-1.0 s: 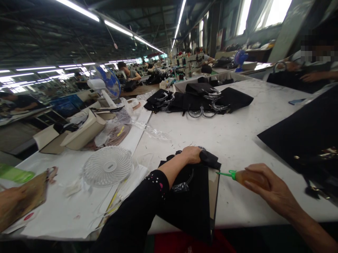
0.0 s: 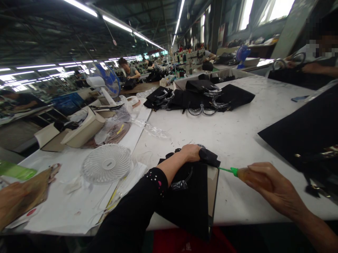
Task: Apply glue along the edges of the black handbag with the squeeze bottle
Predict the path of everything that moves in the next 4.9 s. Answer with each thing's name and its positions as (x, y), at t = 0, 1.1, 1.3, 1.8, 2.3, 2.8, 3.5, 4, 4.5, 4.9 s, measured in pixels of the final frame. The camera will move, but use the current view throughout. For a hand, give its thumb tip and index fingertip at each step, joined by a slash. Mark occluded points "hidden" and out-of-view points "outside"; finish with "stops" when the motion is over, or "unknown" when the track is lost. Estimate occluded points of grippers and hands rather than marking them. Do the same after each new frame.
glue squeeze bottle with green nozzle: (253, 177) (252, 183) (253, 192) (253, 193) (252, 206) (254, 210) (253, 221) (255, 217) (255, 232) (259, 235)
right hand: (248, 181)/(248, 169) (252, 189)/(251, 178) (251, 193)/(249, 181) (251, 200)/(249, 187) (252, 210)/(249, 198) (253, 216)/(250, 203) (254, 230)/(250, 214) (253, 225)/(250, 210) (255, 237)/(252, 220) (255, 235)/(252, 218)

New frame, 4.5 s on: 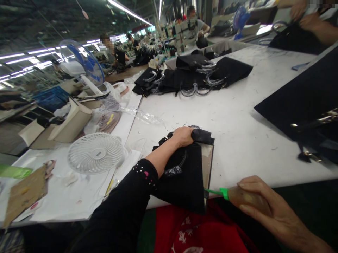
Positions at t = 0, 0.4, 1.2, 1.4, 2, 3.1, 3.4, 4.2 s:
black handbag with beige side panels: (185, 171) (186, 171) (192, 152) (192, 154) (191, 155) (189, 162) (188, 162) (189, 164)
glue squeeze bottle with green nozzle: (246, 200) (250, 202) (245, 167) (247, 165) (248, 166) (250, 178) (249, 178) (251, 189)
left hand: (194, 137)/(195, 136) (194, 137)/(195, 136) (190, 129)/(192, 125) (187, 144)/(194, 137) (187, 145)/(192, 140) (188, 156)/(193, 147) (188, 156)/(193, 148) (187, 161)/(194, 151)
right hand: (246, 204)/(244, 190) (247, 202)/(245, 188) (242, 171)/(243, 159) (245, 168)/(246, 157) (247, 171)/(247, 159) (247, 178)/(245, 166) (247, 182)/(246, 168) (250, 192)/(248, 178)

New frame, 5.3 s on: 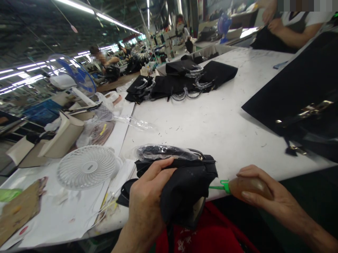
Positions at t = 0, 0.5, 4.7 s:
black handbag with beige side panels: (177, 184) (178, 187) (177, 147)
glue squeeze bottle with green nozzle: (247, 190) (248, 197) (303, 133)
left hand: (174, 182)/(182, 174) (176, 186)/(183, 178) (187, 157)/(178, 161)
right hand: (244, 192)/(242, 177) (245, 201)/(241, 185) (313, 125)/(284, 120)

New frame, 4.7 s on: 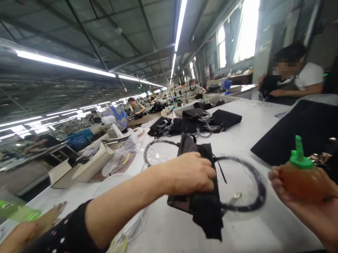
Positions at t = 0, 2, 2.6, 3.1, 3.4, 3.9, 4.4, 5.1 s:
black handbag with beige side panels: (196, 179) hidden (189, 183) (191, 172) (193, 184) (205, 183) (195, 196) (201, 208)
glue squeeze bottle with green nozzle: (305, 179) hidden (234, 184) (282, 200) (289, 204) (303, 211) (321, 219) (265, 194)

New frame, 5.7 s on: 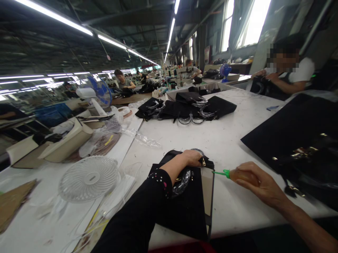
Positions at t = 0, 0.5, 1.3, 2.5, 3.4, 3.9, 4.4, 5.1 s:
glue squeeze bottle with green nozzle: (242, 177) (244, 175) (245, 185) (246, 204) (250, 221) (248, 216) (248, 221) (241, 196)
left hand: (203, 167)/(200, 164) (203, 167)/(200, 164) (203, 167)/(202, 164) (203, 166)/(201, 164) (204, 166)/(202, 164) (203, 166)/(202, 164) (202, 165)/(200, 163) (195, 175)/(197, 172)
right hand: (239, 181)/(240, 172) (239, 178)/(240, 169) (243, 189)/(243, 179) (246, 213)/(243, 200) (251, 231)/(246, 216) (248, 225)/(246, 210) (245, 223)/(244, 215) (239, 199)/(239, 190)

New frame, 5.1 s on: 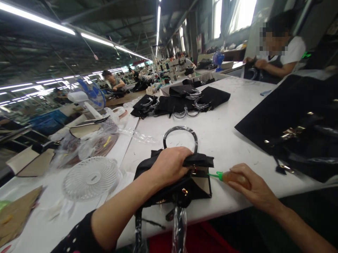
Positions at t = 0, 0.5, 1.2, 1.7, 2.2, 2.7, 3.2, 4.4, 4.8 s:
black handbag with beige side panels: (178, 179) (178, 181) (178, 183) (176, 188) (176, 188) (176, 189) (175, 190) stops
glue squeeze bottle with green nozzle: (234, 179) (236, 174) (239, 182) (243, 192) (242, 189) (242, 197) (245, 196) (244, 206) (246, 205)
left hand: (190, 165)/(191, 162) (187, 168)/(193, 160) (189, 165)/(195, 159) (185, 172)/(193, 165) (186, 172)/(193, 164) (186, 174)/(194, 167) (185, 175)/(194, 168) (185, 178)/(195, 170) (185, 179)/(195, 170)
right hand: (233, 182)/(233, 174) (235, 177)/(235, 169) (237, 185)/(235, 175) (241, 195)/(238, 184) (242, 194)/(239, 184) (240, 206)/(236, 187) (242, 202)/(245, 179) (242, 212)/(239, 195) (244, 216)/(241, 197)

